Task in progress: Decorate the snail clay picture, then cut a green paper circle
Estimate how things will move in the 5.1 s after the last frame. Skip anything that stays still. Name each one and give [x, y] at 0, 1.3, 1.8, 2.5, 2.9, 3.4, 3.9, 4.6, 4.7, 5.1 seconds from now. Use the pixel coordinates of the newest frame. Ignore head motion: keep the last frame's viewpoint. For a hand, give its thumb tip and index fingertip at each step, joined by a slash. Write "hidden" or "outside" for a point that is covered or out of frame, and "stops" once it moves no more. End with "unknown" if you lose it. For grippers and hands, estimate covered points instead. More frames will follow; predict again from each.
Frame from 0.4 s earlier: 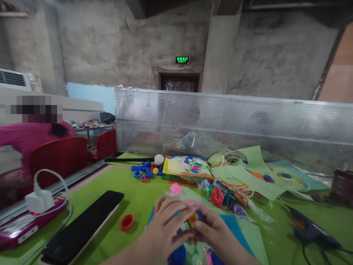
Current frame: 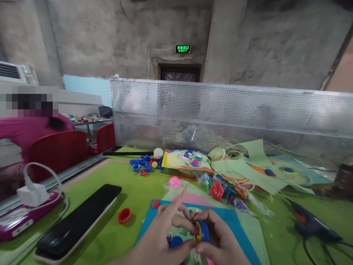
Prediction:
blue bottle cap with yellow clay: [202, 232] [194, 240] [196, 243] [200, 218] [200, 220] [198, 221] [196, 228] [200, 243] [201, 244] [203, 245]
tiny piece of yellow clay: hidden hidden hidden [185, 214] [186, 215] [186, 215] [193, 220] [194, 228] stops
left hand: [191, 238]/[184, 183] [193, 233]/[175, 187] [187, 217]/[173, 179] [189, 214]/[186, 199] [186, 209]/[183, 218] [187, 217]/[190, 216] [189, 218]/[195, 223] [192, 223]/[192, 231] [190, 222]/[192, 231] [190, 227]/[196, 234]
right hand: [196, 250]/[195, 224] [196, 252]/[187, 232] [200, 247]/[189, 232] [202, 209]/[194, 214] [202, 211]/[192, 215] [202, 212]/[191, 214] [199, 222]/[191, 222] [198, 231]/[194, 242] [198, 231]/[196, 244] [191, 229]/[194, 241]

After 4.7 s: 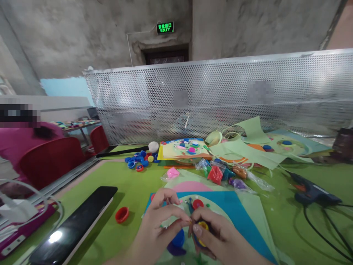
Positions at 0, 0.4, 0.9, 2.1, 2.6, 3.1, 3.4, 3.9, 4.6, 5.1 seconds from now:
blue bottle cap with yellow clay: [202, 232] [205, 231] [207, 226] [212, 223] [213, 223] [211, 227] [211, 226] [210, 226] [216, 204] [217, 198]
tiny piece of yellow clay: [190, 221] [191, 223] [191, 225] [194, 221] hidden hidden hidden [188, 208] hidden hidden
left hand: [184, 216]/[188, 223] [184, 221]/[192, 227] [187, 228]/[194, 220] [182, 234]/[189, 230] unknown
right hand: [192, 225]/[194, 235] [187, 222]/[192, 232] [193, 224]/[189, 228] [197, 216]/[198, 229] [200, 207]/[200, 223] [196, 212]/[196, 226] [191, 220]/[195, 234] [195, 206]/[189, 220] [203, 188]/[201, 199] [206, 186]/[205, 196]

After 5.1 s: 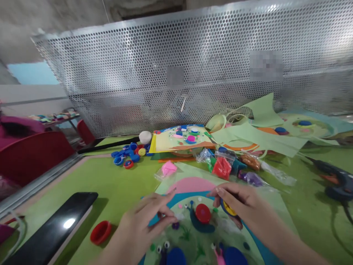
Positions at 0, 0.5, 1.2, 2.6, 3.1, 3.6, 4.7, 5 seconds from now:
left hand: [174, 214]/[180, 193] [167, 214]/[186, 198] [173, 216]/[181, 190] unknown
right hand: [212, 190]/[211, 202] [209, 192]/[209, 204] [211, 192]/[212, 207] stops

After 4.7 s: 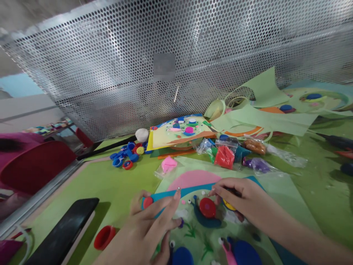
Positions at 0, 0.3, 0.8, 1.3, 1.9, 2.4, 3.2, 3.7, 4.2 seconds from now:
blue bottle cap with yellow clay: [230, 204] [230, 204] [230, 203] [229, 204] [232, 203] outside [134, 187] hidden hidden
left hand: [158, 228]/[184, 204] [158, 231]/[182, 202] [156, 229]/[179, 199] [156, 230]/[179, 200] [168, 243]/[167, 208] outside/[199, 227] [140, 185]/[138, 177] [154, 195]/[160, 181] [153, 200]/[156, 190]
right hand: [213, 188]/[215, 203] [213, 188]/[214, 202] [212, 188]/[212, 201] [213, 190]/[213, 202] [227, 176]/[209, 178] unknown

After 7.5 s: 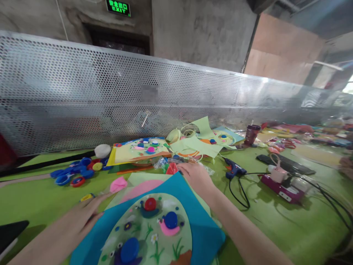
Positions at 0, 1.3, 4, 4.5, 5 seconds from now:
snail clay picture on blue paper: [150, 236] [150, 238] [156, 214] stops
right hand: [179, 168]/[177, 169] [188, 207]/[193, 208] [181, 199]/[188, 204] [173, 208]/[186, 205] [173, 215]/[185, 209]

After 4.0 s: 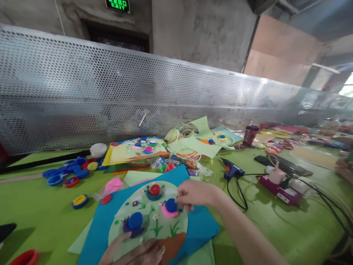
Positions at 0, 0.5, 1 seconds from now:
right hand: [177, 200]/[185, 206] [169, 211]/[182, 207] [169, 218]/[182, 211]

